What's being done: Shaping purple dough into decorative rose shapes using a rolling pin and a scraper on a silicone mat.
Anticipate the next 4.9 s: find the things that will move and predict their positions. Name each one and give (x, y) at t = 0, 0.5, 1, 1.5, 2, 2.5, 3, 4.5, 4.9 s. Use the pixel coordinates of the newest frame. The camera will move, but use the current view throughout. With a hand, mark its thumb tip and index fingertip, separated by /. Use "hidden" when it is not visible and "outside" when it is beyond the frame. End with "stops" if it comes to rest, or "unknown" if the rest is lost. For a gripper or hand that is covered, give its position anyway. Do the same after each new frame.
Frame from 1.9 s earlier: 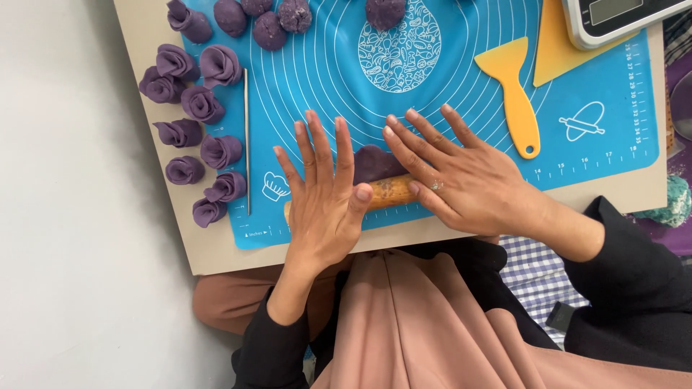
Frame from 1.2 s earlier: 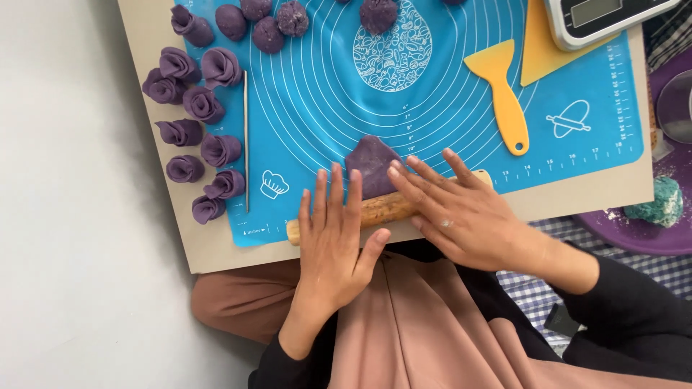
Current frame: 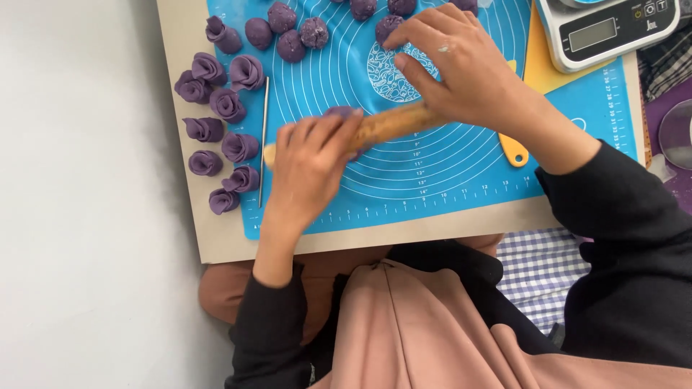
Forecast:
wooden rolling pin: (389, 125) (385, 129) (384, 134) (389, 166) (394, 172) (380, 134) (400, 115) (410, 156) (378, 141)
left hand: (347, 148)/(360, 110) (359, 123)/(356, 90) (348, 111)/(344, 57) (370, 166)/(356, 124) (381, 190)/(368, 150) (368, 159)/(365, 127) (365, 106)/(357, 87) (384, 173)/(396, 142) (343, 151)/(358, 120)
right hand: (402, 56)/(394, 47) (409, 146)/(415, 118) (415, 85)/(409, 40) (424, 146)/(413, 96) (425, 169)/(414, 129) (399, 126)/(396, 98) (358, 77)/(345, 29) (403, 123)/(389, 67) (424, 167)/(405, 124)

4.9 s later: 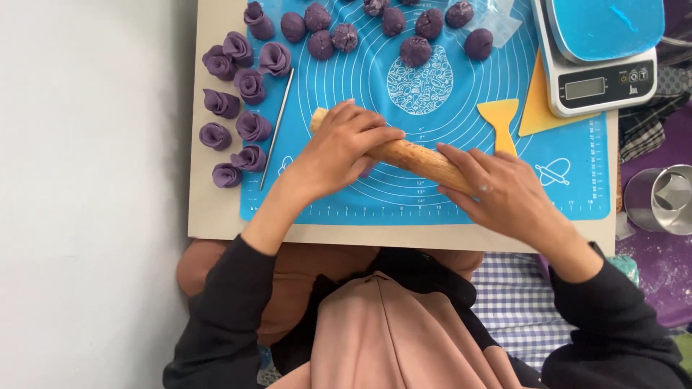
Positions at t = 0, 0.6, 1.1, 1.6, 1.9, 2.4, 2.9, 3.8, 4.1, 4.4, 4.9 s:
wooden rolling pin: (411, 158) (404, 165) (398, 167) (390, 174) (387, 189) (409, 170) (421, 145) (430, 146) (425, 157) (421, 130) (427, 115)
left hand: (373, 161)/(398, 135) (417, 94)/(429, 55) (400, 106)/(401, 61) (360, 137)/(364, 91) (359, 165)/(358, 122) (372, 132)/(358, 84) (421, 74)/(424, 30) (389, 73)/(387, 25) (394, 125)/(389, 80) (385, 77)/(379, 32) (385, 42)/outside
right hand: (447, 190)/(439, 148) (426, 197)/(431, 156) (418, 204)/(418, 158) (410, 208)/(409, 161) (407, 216)/(404, 170) (429, 194)/(437, 165) (452, 161)/(442, 138) (463, 171)/(461, 135) (464, 163)/(451, 137) (457, 125)/(446, 97) (467, 106)/(462, 81)

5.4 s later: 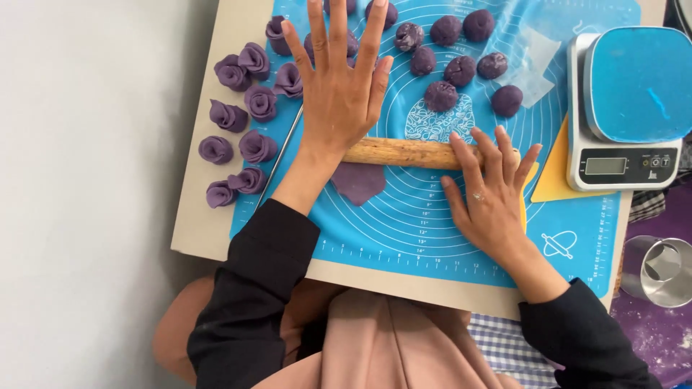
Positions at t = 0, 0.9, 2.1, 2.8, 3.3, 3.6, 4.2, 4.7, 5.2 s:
wooden rolling pin: (409, 153) (434, 147) (432, 173) (448, 176) (436, 175) (437, 176) (444, 188) (452, 196) (449, 193)
left hand: (390, 52)/(382, 7) (394, 121)/(395, 98) (381, 158)/(391, 147) (412, 141)/(410, 118) (407, 123)/(404, 75) (407, 130)/(409, 82) (406, 155)/(413, 114) (413, 166)/(428, 148) (409, 165)/(420, 153)
right hand: (446, 176)/(451, 135) (458, 160)/(474, 128) (459, 178)/(475, 157) (464, 181)/(483, 165) (483, 184)/(485, 185) (483, 178)/(486, 180) (495, 172)/(496, 176) (502, 182)/(501, 181) (504, 176)/(503, 176)

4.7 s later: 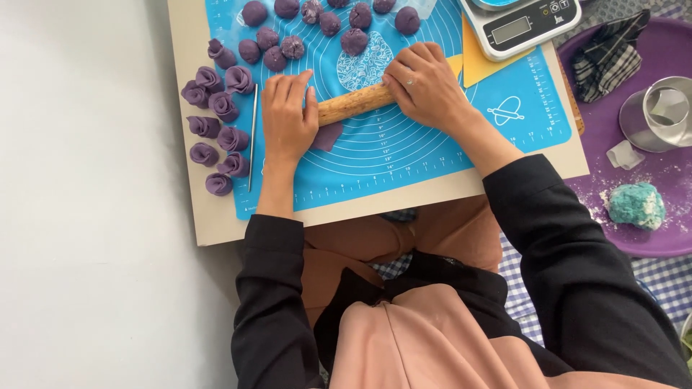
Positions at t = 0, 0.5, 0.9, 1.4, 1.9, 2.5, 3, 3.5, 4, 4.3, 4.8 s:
wooden rolling pin: (357, 103) (356, 103) (354, 105) (353, 103) (361, 101) (361, 100) (363, 119) (377, 109) (375, 106) (371, 120) (369, 126)
left hand: (312, 92)/(312, 73) (311, 94)/(312, 80) (310, 95)/(312, 83) (308, 91)/(311, 79) (303, 102)/(307, 78) (303, 99)/(318, 70) (320, 107)/(329, 73) (344, 95)/(330, 58) (323, 88)/(291, 34) (320, 96)/(281, 48) (322, 100)/(285, 52)
right hand: (385, 73)/(389, 75) (388, 70)/(391, 72) (387, 69)/(389, 73) (388, 70)/(391, 73) (379, 233)/(363, 240) (385, 188)/(364, 193) (377, 188)/(356, 195) (352, 253)/(336, 262) (370, 21)/outside (360, 46)/outside (357, 54)/(359, 6)

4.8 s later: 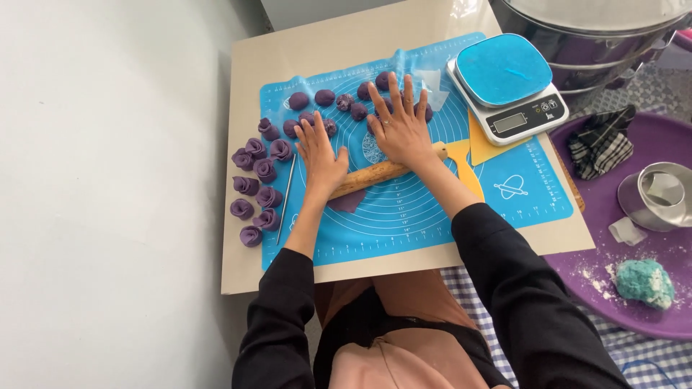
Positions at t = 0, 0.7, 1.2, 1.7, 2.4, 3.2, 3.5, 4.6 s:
wooden rolling pin: (378, 173) (384, 168) (388, 173) (393, 199) (367, 195) (378, 188) (388, 160) (396, 175)
left hand: (341, 151)/(314, 114) (343, 129)/(318, 101) (355, 152)/(333, 118) (370, 193)/(351, 162) (343, 211)/(344, 188) (350, 204)/(353, 180) (360, 176)/(364, 150) (373, 155)/(356, 122)
right hand: (370, 117)/(372, 84) (376, 117)/(378, 89) (377, 132)/(380, 102) (390, 173)/(388, 147) (345, 163)/(336, 153) (387, 136)/(374, 136) (385, 114)/(383, 97) (390, 143)/(394, 118)

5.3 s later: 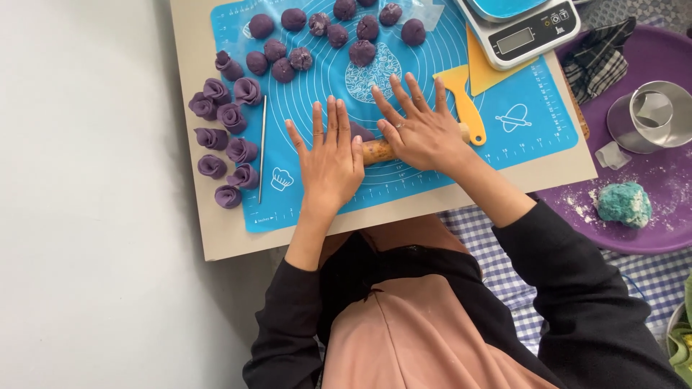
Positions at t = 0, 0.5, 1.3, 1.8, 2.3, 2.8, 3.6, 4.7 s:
wooden rolling pin: (387, 149) (389, 160) (395, 189) (395, 185) (390, 179) (375, 131) (378, 125) (378, 138)
flattened purple dough piece: (360, 136) (360, 136) (366, 170) (347, 133) (359, 143) stops
left hand: (357, 140)/(336, 102) (360, 158)/(345, 122) (362, 210)/(349, 177) (351, 209)/(352, 182) (362, 199)/(355, 173) (343, 155)/(335, 129) (337, 82)/(314, 47) (346, 113)/(321, 70)
right hand: (382, 124)/(379, 89) (390, 139)/(379, 104) (378, 177)/(389, 187) (350, 127)/(351, 122) (361, 105)/(359, 92) (386, 71)/(388, 45) (383, 66)/(386, 39) (381, 97)/(385, 60)

